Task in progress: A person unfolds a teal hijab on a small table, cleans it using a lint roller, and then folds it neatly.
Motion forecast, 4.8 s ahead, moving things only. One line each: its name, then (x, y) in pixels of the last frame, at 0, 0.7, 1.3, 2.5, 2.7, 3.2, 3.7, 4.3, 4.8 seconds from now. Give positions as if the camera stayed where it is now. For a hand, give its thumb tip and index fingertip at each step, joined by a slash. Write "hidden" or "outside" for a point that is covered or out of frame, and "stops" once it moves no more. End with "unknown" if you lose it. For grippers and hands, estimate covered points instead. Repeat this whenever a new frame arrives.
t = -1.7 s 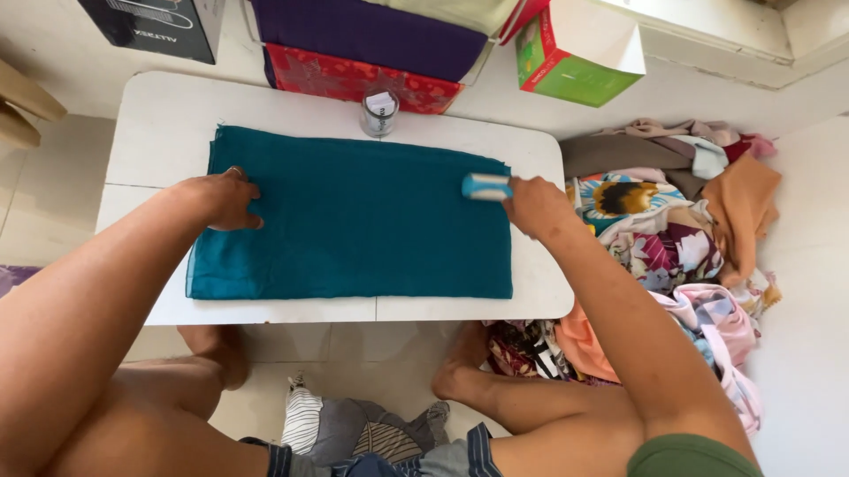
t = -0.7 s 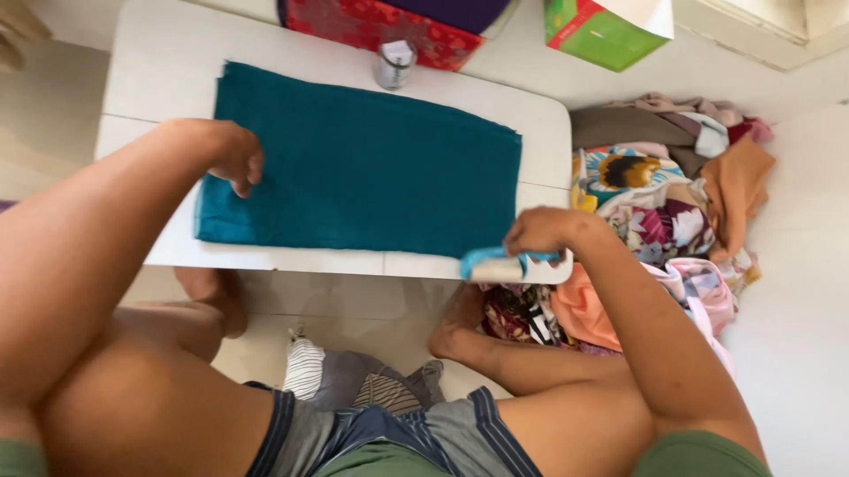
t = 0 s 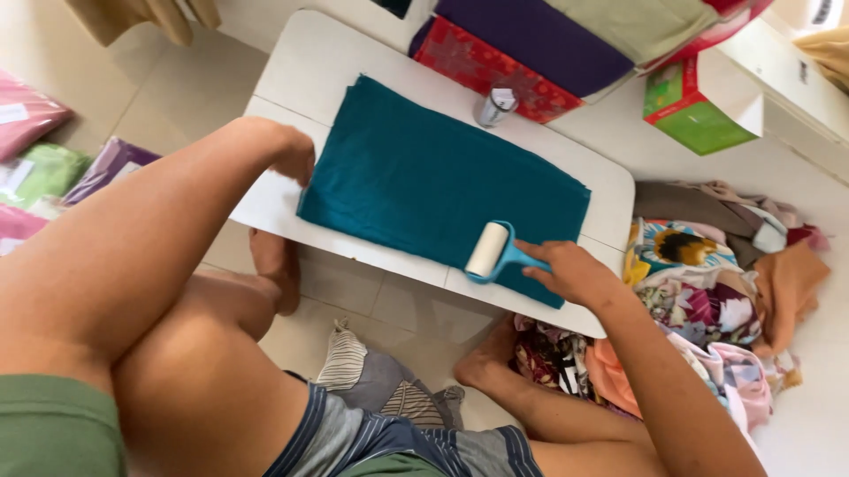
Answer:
blue lint roller: (501, 254) (400, 218) (386, 209) (586, 265) (553, 250) (372, 176) (417, 146) (357, 109) (372, 105)
left hand: (304, 185)/(302, 178) (325, 144)/(326, 145) (321, 148)/(322, 151) (321, 194)/(327, 181) (323, 179)/(319, 169) (321, 154)/(327, 140) (309, 159)/(321, 148) (319, 188)/(313, 178) (351, 184)/(356, 177)
right hand: (528, 270)/(515, 246) (423, 219)/(406, 206) (409, 218)/(390, 199) (622, 288)/(605, 266) (585, 266)/(566, 244) (398, 191)/(379, 169) (442, 146)/(422, 132) (389, 120)/(368, 97) (406, 121)/(384, 98)

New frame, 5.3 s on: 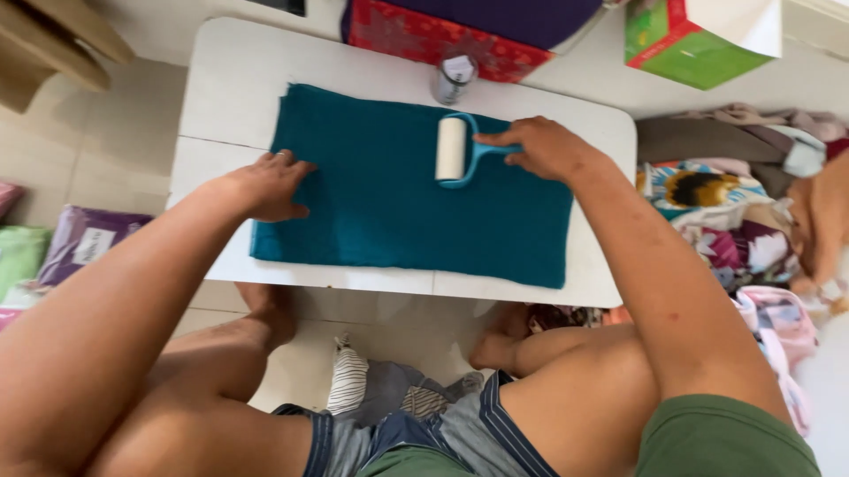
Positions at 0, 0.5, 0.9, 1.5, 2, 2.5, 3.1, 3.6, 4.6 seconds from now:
blue lint roller: (464, 148) (586, 205) (571, 163) (558, 194) (522, 265) (523, 144) (519, 222) (426, 223) (511, 186)
left hand: (306, 214)/(308, 171) (300, 198)/(299, 167) (305, 193)/(301, 165) (302, 196)/(300, 166) (289, 234)/(289, 226) (289, 233)/(287, 222) (276, 221)/(272, 212) (282, 176)/(283, 176) (272, 186)/(280, 163)
right hand: (511, 160)/(479, 143) (605, 234)/(606, 208) (586, 197)/(598, 179) (579, 224)/(584, 217) (544, 271)/(545, 265) (533, 178)/(541, 156) (551, 243)/(536, 225) (453, 238)/(430, 225) (543, 193)/(519, 177)

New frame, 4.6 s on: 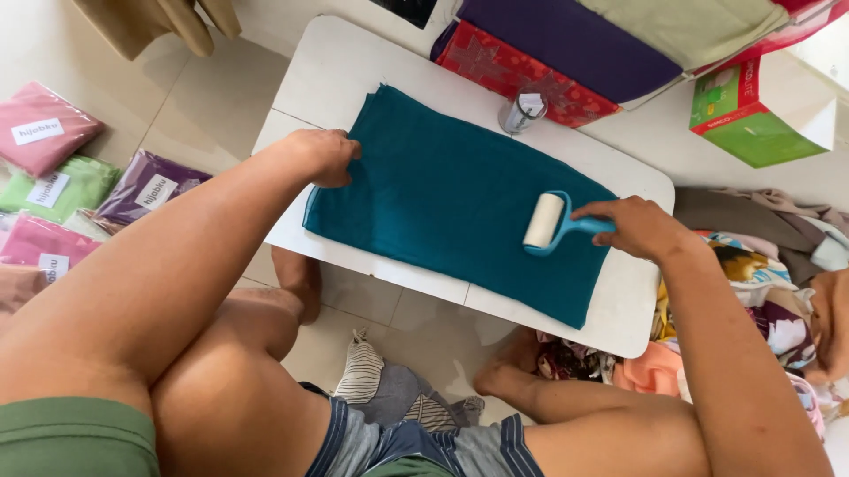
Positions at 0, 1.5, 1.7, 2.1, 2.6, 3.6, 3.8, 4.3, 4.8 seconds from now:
teal hijab: (459, 205) (459, 205) (459, 205) (459, 205) (459, 205) (459, 205) (468, 232) (495, 232) (563, 159)
blue lint roller: (557, 224) (411, 138) (474, 166) (620, 240) (803, 162) (803, 153) stops
left hand: (344, 177)/(354, 159) (359, 209)/(367, 189) (360, 208)/(375, 179) (365, 197)/(368, 178) (376, 161)/(383, 140) (391, 139)/(425, 112) (390, 151)/(404, 137) (376, 139)/(377, 133) (380, 106)/(391, 92)
right hand: (595, 234)/(574, 215) (455, 156)/(429, 135) (517, 186)/(495, 163) (655, 261)/(636, 237) (801, 225)/(837, 178) (588, 228)/(588, 184) (578, 237)/(579, 220) (642, 249)/(636, 237) (711, 254)/(707, 228)

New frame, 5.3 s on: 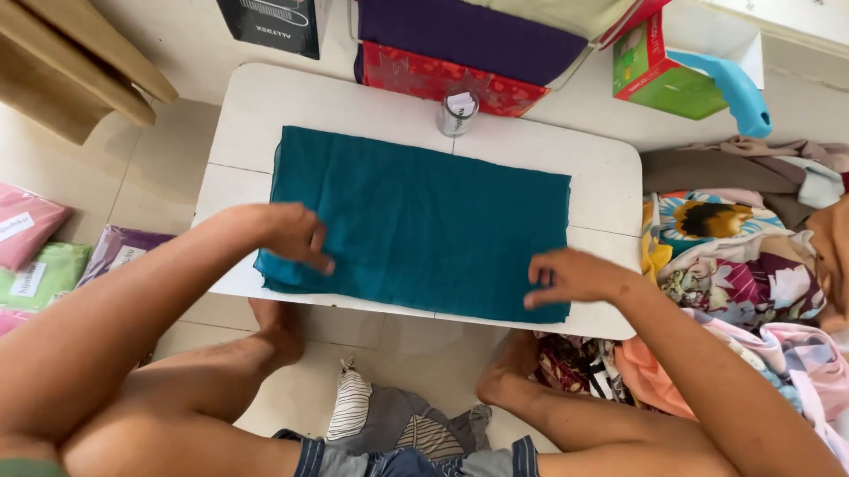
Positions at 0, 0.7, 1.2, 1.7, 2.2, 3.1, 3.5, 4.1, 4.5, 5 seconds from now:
blue lint roller: (722, 80) (722, 80) (722, 80) (722, 80) (722, 80) (629, 139) (560, 204) (550, 202) (548, 244) (542, 299)
left hand: (323, 273)/(314, 254) (308, 276)/(325, 185) (319, 247)/(322, 162) (312, 264)/(328, 173) (300, 218)/(308, 157) (309, 184)/(299, 197) (318, 192)/(304, 211) (293, 222)/(306, 193) (292, 226)/(299, 205) (292, 224)/(296, 203)
right hand: (531, 302)/(536, 281) (527, 287)/(521, 206) (530, 286)/(534, 202) (535, 299)/(532, 209) (553, 240)/(578, 222) (673, 186)/(683, 155) (582, 226)/(584, 204) (568, 229)/(575, 214) (574, 259)/(575, 248) (570, 297)/(566, 288)

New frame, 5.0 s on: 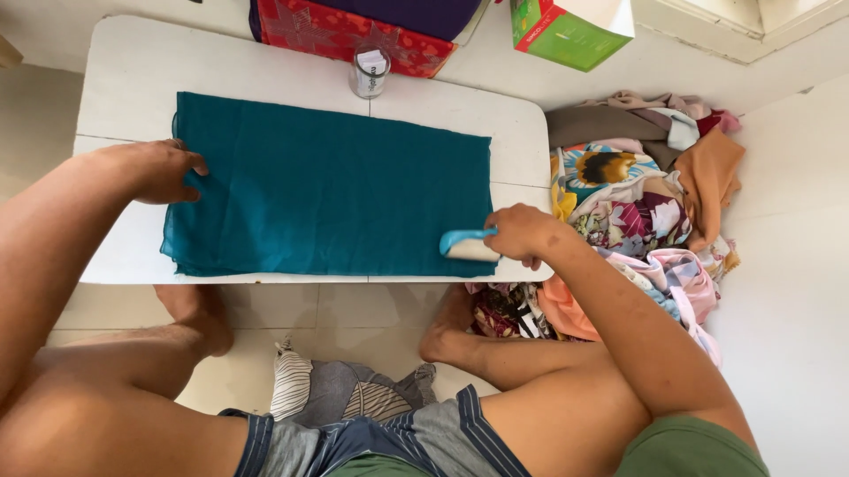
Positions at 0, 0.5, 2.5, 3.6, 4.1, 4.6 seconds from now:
blue lint roller: (472, 244) (478, 261) (211, 216) (305, 177) (304, 139) (232, 136)
left hand: (199, 195)/(202, 173) (196, 193)/(201, 172) (175, 203)/(171, 198) (174, 201)/(169, 194) (182, 219)/(181, 210) (156, 224)/(179, 222)
right hand: (497, 237)/(494, 231) (511, 249)/(493, 247) (255, 215)/(221, 198) (344, 184)/(314, 165) (323, 131)/(303, 121) (267, 136)/(238, 124)

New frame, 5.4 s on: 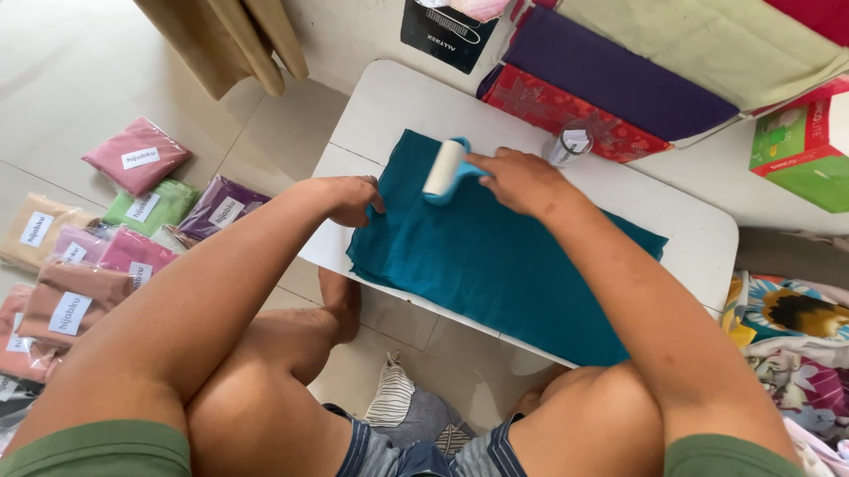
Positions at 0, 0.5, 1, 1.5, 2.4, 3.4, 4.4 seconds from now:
blue lint roller: (454, 170) (452, 170) (647, 252) (623, 295) (628, 279) (497, 218) (480, 233)
left hand: (358, 217)/(382, 215) (366, 226)/(378, 215) (370, 225)/(370, 213) (397, 216)/(413, 191) (397, 216)/(407, 193) (378, 226)/(411, 174) (370, 227)/(411, 172)
right hand: (487, 178)/(467, 158) (491, 187)/(467, 163) (685, 267)/(661, 242) (652, 306)/(649, 297) (657, 290)/(651, 278) (536, 233)/(512, 215) (515, 256)/(496, 234)

